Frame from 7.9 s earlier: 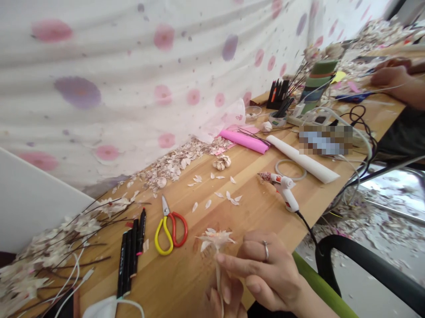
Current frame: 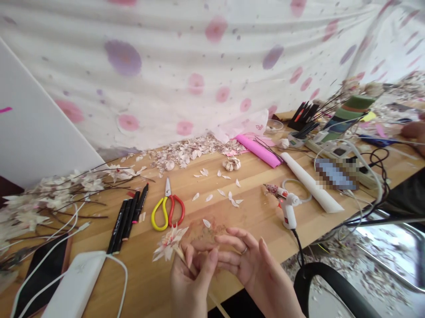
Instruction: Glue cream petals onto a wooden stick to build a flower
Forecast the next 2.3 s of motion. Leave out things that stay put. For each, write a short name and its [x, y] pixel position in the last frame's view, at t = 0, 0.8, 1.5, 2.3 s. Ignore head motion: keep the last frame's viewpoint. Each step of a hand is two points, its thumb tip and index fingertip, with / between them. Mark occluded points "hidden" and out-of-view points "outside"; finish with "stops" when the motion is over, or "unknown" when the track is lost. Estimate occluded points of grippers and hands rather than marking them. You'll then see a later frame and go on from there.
cream flower on wooden stick: [171, 242] [163, 253] [165, 245] [169, 241]
left hand: [215, 247]/[192, 266] [214, 253]/[193, 246] [208, 254]/[203, 256] [202, 253]/[195, 250]
right hand: [260, 237]/[233, 231] [264, 260]/[219, 234] [253, 254]/[212, 239] [244, 264]/[215, 266]

